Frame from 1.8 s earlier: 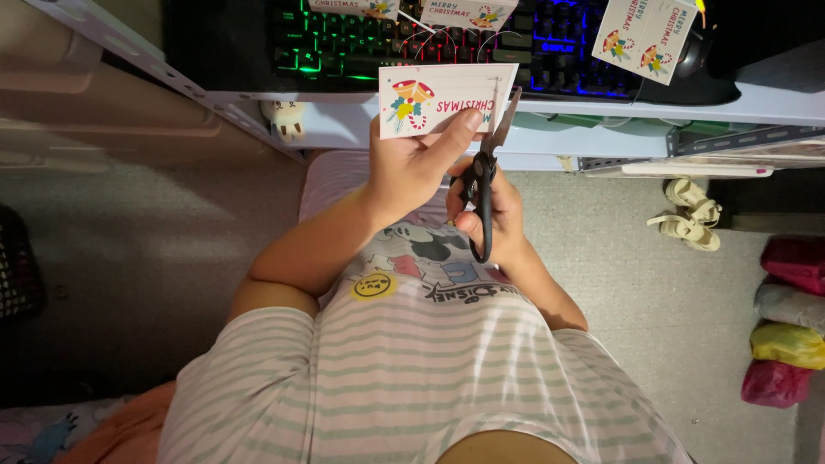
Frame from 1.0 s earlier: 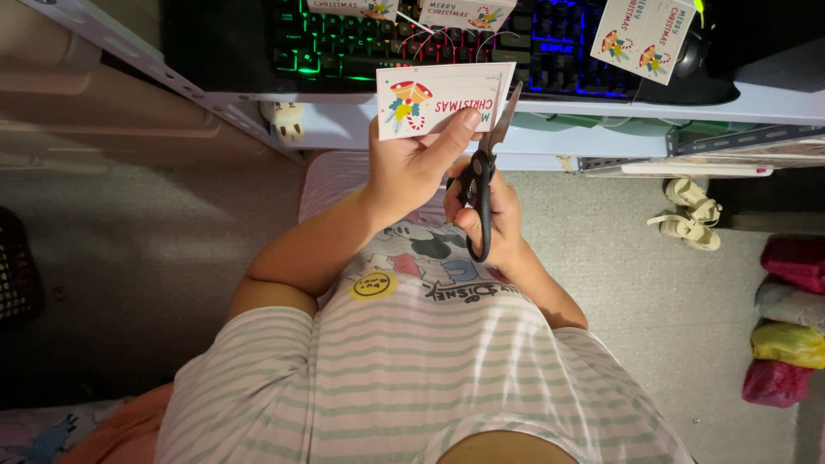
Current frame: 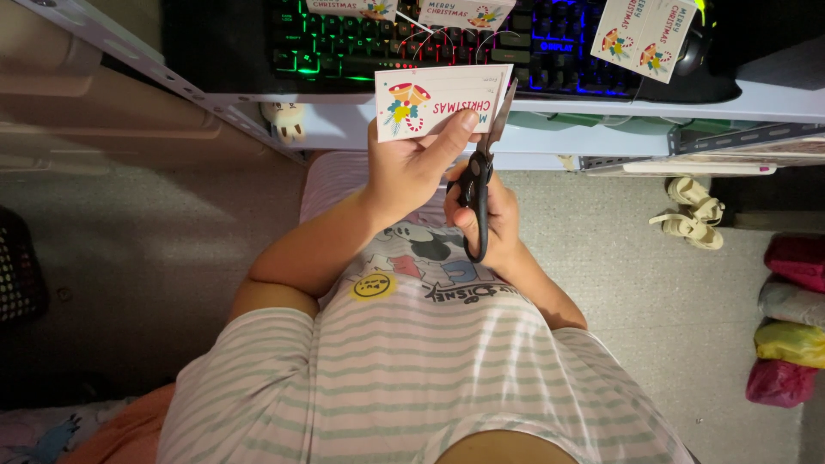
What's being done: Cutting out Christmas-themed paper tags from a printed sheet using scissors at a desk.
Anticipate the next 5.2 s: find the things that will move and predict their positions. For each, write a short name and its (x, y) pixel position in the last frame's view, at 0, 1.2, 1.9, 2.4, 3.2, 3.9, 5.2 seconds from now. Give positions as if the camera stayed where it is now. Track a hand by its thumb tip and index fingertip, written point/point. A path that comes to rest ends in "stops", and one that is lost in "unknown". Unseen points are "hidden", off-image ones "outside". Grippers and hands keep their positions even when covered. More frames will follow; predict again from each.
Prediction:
black-handled scissors: (480, 166) (477, 166) (477, 164) (481, 158) (502, 120) (584, 41) (490, 161)
single Christmas tag: (441, 102) (437, 104) (437, 102) (443, 105) (469, 48) outside (475, 58)
left hand: (474, 123)/(472, 94) (471, 125)/(464, 90) (468, 121)/(464, 90) (469, 125)/(465, 96) (494, 72)/(494, 54) outside (484, 106)/(489, 70)
right hand: (459, 218)/(449, 179) (453, 213)/(449, 182) (451, 210)/(448, 183) (458, 206)/(448, 177) (478, 156)/(474, 144) (563, 68)/(543, 78) (475, 224)/(455, 167)

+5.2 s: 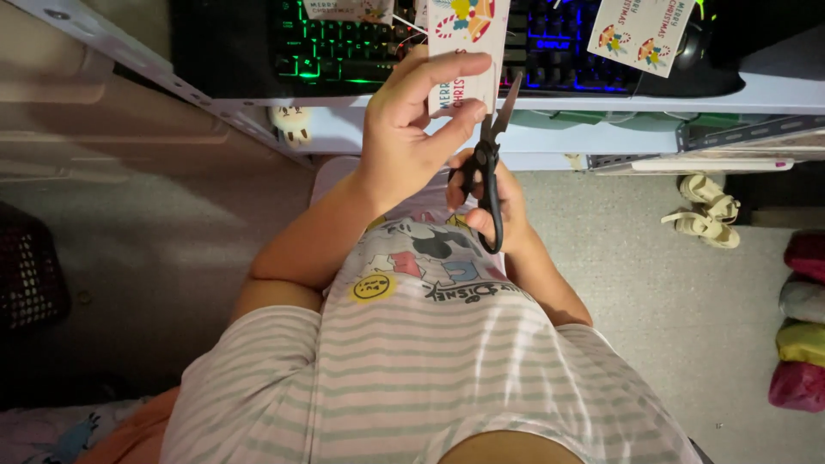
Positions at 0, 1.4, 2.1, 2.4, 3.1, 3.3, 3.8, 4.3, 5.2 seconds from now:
single Christmas tag: (465, 52) (476, 61) (478, 62) (477, 63) (481, 64) (480, 63) (476, 63) (478, 65) (482, 71)
left hand: (476, 99)/(479, 63) (482, 109)/(485, 76) (480, 111)/(486, 81) (479, 110)/(485, 80) (483, 110)/(490, 82) (483, 110)/(490, 81) (481, 108)/(486, 78) (480, 111)/(487, 82) (483, 116)/(490, 88)

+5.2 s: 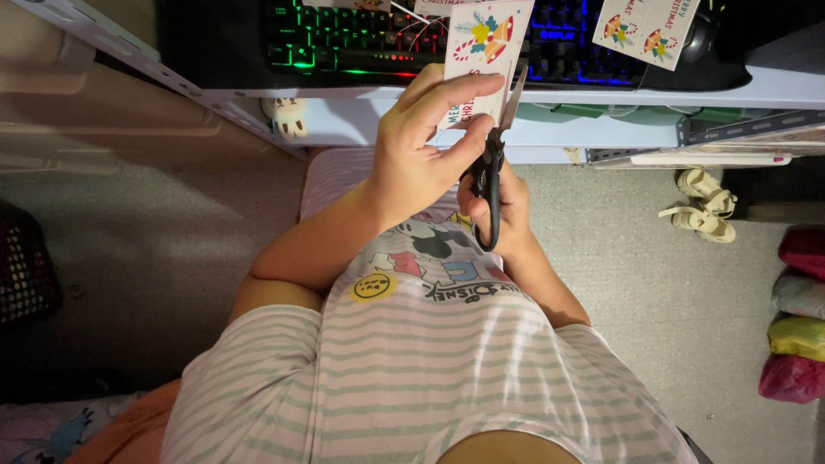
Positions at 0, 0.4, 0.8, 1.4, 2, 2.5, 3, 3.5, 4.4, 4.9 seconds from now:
single Christmas tag: (483, 64) (483, 64) (485, 65) (491, 70) (488, 69) (487, 71) (484, 72) (488, 75) (487, 74) (476, 87)
right hand: (476, 207)/(464, 154) (477, 209)/(464, 151) (477, 205)/(468, 148) (480, 207)/(470, 140) (479, 211)/(467, 145) (478, 209)/(467, 145) (477, 206)/(464, 159) (480, 207)/(468, 146) (476, 199)/(470, 139) (475, 203)/(464, 165)

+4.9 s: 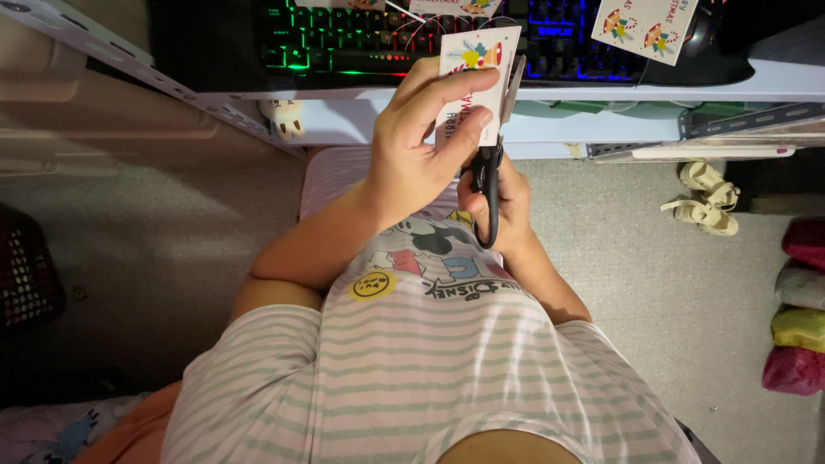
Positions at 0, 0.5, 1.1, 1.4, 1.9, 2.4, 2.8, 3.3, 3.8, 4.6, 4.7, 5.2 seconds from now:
black-handled scissors: (494, 150) (493, 150) (496, 153) (496, 154) (495, 152) (496, 152) (501, 147) (502, 146) (501, 147) (504, 143) (504, 143) (511, 138)
single Christmas tag: (473, 86) (472, 88) (475, 94) (473, 94) (474, 94) (475, 94) (479, 101) (478, 102) (477, 104) (478, 111) (478, 112) (481, 120)
left hand: (484, 108)/(488, 75) (483, 110)/(486, 78) (485, 114)/(488, 81) (483, 111)/(489, 81) (485, 114)/(488, 84) (486, 112)/(489, 82) (486, 118)/(491, 88) (486, 120)/(490, 90) (487, 122)/(491, 75) (488, 130)/(493, 84) (487, 130)/(493, 86) (490, 136)/(497, 93)
right hand: (473, 203)/(462, 164) (472, 202)/(461, 170) (475, 204)/(463, 163) (476, 207)/(463, 158) (474, 203)/(462, 169) (473, 201)/(461, 165) (470, 192)/(465, 154) (472, 192)/(466, 149) (473, 195)/(466, 152) (473, 190)/(468, 162) (474, 190)/(467, 162) (477, 184)/(478, 134)

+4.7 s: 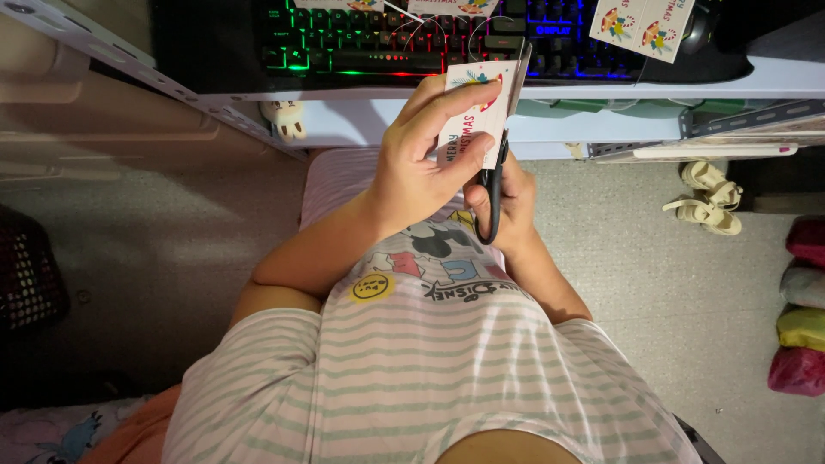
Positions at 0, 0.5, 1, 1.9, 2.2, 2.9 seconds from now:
black-handled scissors: (503, 144) (510, 139) (510, 139) (511, 142) (510, 142) (515, 123)
single Christmas tag: (476, 113) (479, 121) (479, 121) (480, 122) (479, 122) (460, 107)
left hand: (485, 131)/(490, 88) (488, 137)/(494, 95) (489, 136)/(495, 94) (489, 138)/(495, 95) (489, 139)/(493, 97) (474, 132)/(463, 55)
right hand: (473, 192)/(466, 163) (476, 185)/(477, 136) (478, 184)/(472, 148) (479, 186)/(475, 160) (478, 186)/(471, 153) (490, 173)/(488, 124)

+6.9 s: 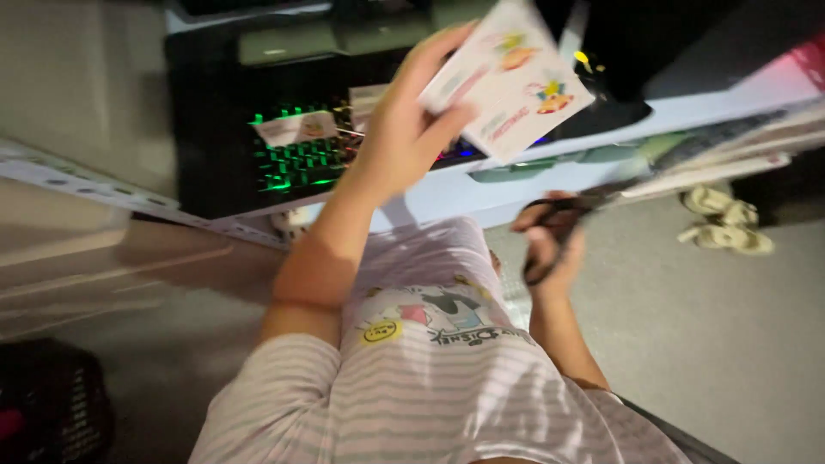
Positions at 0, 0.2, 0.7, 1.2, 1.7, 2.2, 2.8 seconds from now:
black-handled scissors: (574, 209) (476, 193) (429, 206) (492, 143) (459, 179) (418, 212) (419, 209)
sheet of two Christmas tags: (508, 80) (391, 125) (340, 129) (390, 162) (357, 163) (341, 153) (352, 154)
left hand: (472, 103)/(466, 36) (379, 168)/(334, 116) (355, 181)/(308, 143) (384, 212)/(291, 148) (395, 185)/(394, 194) (381, 172)/(371, 151) (393, 175)/(363, 137)
right hand: (538, 233)/(554, 199) (445, 241)/(448, 190) (413, 260)/(404, 203) (422, 183)/(453, 146) (423, 226)/(433, 181) (411, 263)/(399, 223) (412, 257)/(403, 224)

